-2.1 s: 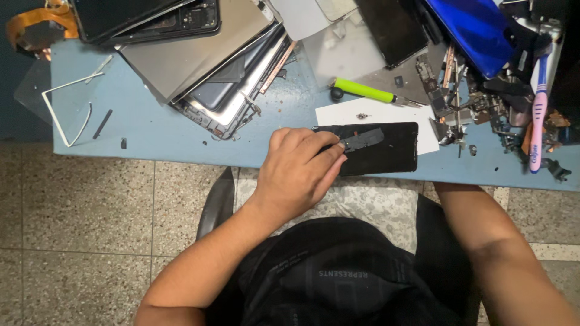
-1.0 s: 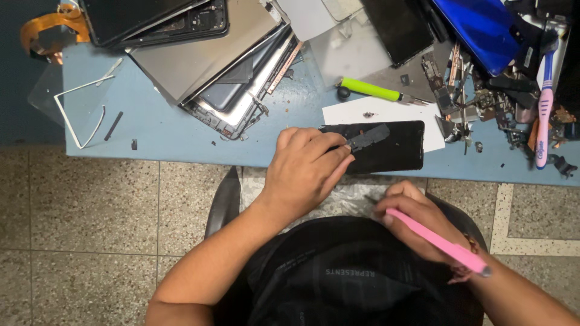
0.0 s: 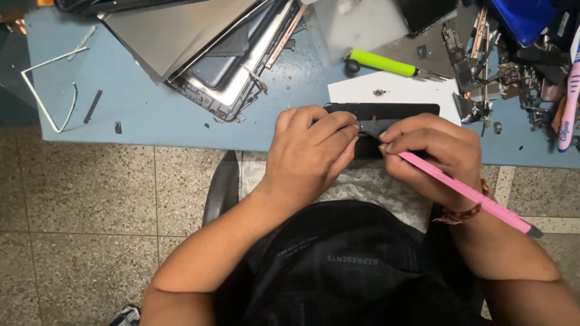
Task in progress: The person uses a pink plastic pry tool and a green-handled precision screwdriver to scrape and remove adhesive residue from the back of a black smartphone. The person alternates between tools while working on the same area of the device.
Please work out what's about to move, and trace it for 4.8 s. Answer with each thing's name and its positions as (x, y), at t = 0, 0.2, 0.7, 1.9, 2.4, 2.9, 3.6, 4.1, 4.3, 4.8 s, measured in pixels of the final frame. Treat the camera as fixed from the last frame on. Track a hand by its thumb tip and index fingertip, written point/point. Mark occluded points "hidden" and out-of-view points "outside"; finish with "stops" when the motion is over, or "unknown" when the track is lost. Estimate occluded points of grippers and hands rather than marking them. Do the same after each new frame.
pink utility knife: (462, 190) (458, 192) (457, 186) (445, 184) (448, 182) (455, 188) (407, 181) (403, 188) (404, 188) (395, 185)
left hand: (353, 146)/(355, 130) (352, 144)/(356, 126) (350, 141)/(354, 122) (353, 142)/(355, 123) (354, 142)/(355, 122) (359, 154)/(360, 142) (351, 171)/(347, 161) (350, 170)/(357, 160) (351, 172)/(359, 157) (354, 175)/(362, 152)
right hand: (385, 157)/(392, 150) (382, 157)/(391, 152) (378, 154)/(390, 149) (377, 152)/(383, 147) (376, 149)/(391, 143) (384, 170)/(392, 156) (398, 191)/(383, 171) (408, 186)/(392, 191) (407, 188)/(389, 184) (405, 193)/(383, 174)

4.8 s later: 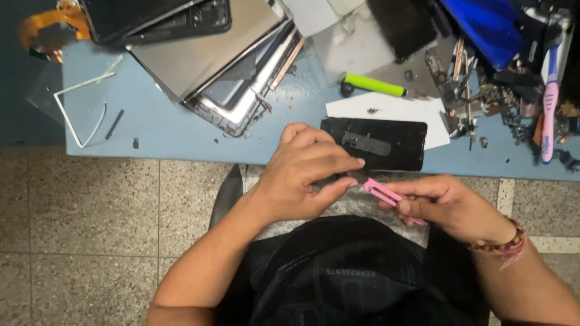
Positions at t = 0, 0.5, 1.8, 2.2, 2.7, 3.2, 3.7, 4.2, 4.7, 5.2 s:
pink utility knife: (393, 199) (397, 181) (404, 152) (404, 151) (405, 152) (404, 153) (398, 148) (395, 147) (399, 147) (403, 148)
left hand: (352, 187)/(359, 165) (350, 166)/(354, 127) (355, 151)/(352, 131) (356, 151)/(351, 129) (357, 149)/(353, 127) stops
right hand: (403, 207)/(381, 189) (407, 194)/(388, 168) (415, 168)/(400, 147) (417, 167)/(400, 148) (415, 171)/(403, 152) (413, 170)/(405, 149) (413, 172)/(392, 143) (410, 170)/(387, 144) (410, 166)/(393, 142) (410, 163)/(394, 141)

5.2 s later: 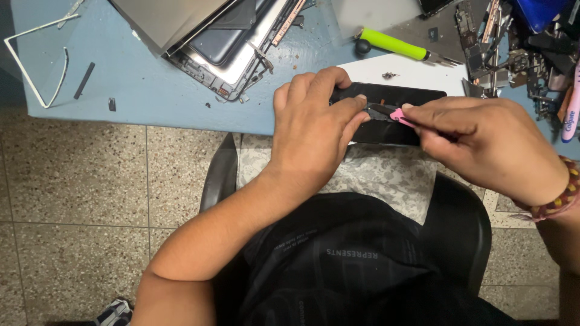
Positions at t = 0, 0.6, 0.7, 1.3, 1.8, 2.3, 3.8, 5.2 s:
pink utility knife: (413, 123) (414, 128) (413, 129) (409, 122) (403, 122) (402, 125) (410, 133) (401, 124)
right hand: (419, 140)/(403, 115) (417, 140)/(404, 118) (415, 140)/(402, 117) (414, 137)/(401, 111) (411, 140)/(396, 112) (405, 145)/(393, 117) (396, 143)/(386, 120) (408, 146)/(388, 118)

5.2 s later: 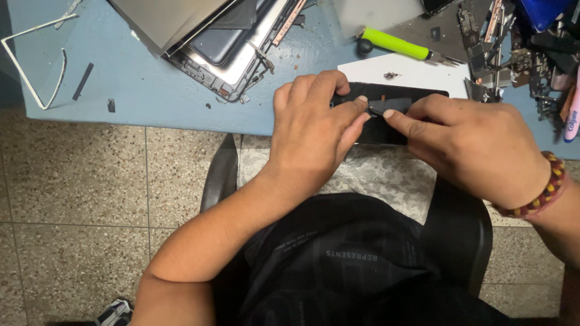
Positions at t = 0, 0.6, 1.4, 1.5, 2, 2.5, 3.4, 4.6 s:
pink utility knife: (402, 123) (414, 115) (412, 120) (412, 120) (403, 125) stops
right hand: (409, 146)/(389, 118) (418, 138)/(391, 119) (410, 133)/(385, 121) (410, 135)/(386, 120) (407, 143)/(393, 117) (405, 144)/(389, 117) stops

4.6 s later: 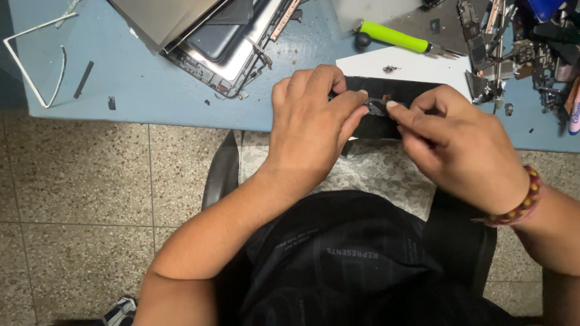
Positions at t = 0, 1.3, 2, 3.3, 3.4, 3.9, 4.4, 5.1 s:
pink utility knife: (401, 119) (421, 130) (405, 146) (412, 128) (409, 129) (402, 122) (400, 115) (401, 112)
dark grey plastic phone part: (380, 108) (378, 110) (371, 113) stops
left hand: (364, 116)/(364, 97) (359, 119)/(362, 97) (356, 110)/(358, 89) (381, 153)/(358, 99) (376, 151)/(360, 99) (354, 148)/(364, 98) stops
right hand: (403, 138)/(388, 110) (406, 134)/(402, 103) (390, 154)/(385, 123) (409, 137)/(404, 110) (406, 134)/(402, 109) (400, 130)/(393, 108) (402, 132)/(390, 111) (407, 128)/(392, 109)

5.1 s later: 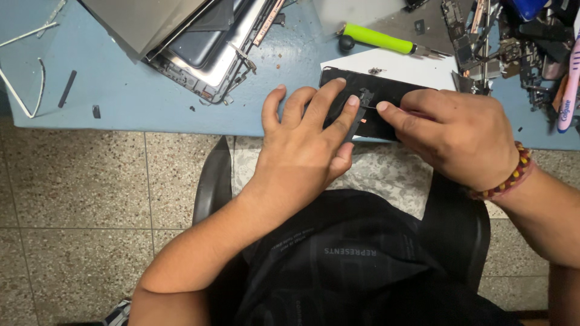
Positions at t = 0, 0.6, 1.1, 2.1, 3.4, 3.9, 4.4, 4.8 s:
pink utility knife: (391, 112) (393, 111) (412, 114) (430, 128) (429, 138) (430, 139) (431, 140) (415, 129)
left hand: (346, 148)/(353, 102) (345, 148)/(352, 102) (344, 147)/(352, 103) (337, 146)/(353, 99) outside unknown
right hand: (398, 128)/(383, 110) (396, 130)/(381, 111) (395, 126)/(383, 107) (416, 137)/(411, 108) (419, 138)/(417, 116) (418, 141)/(416, 119) (421, 142)/(417, 119) (416, 142)/(401, 121)

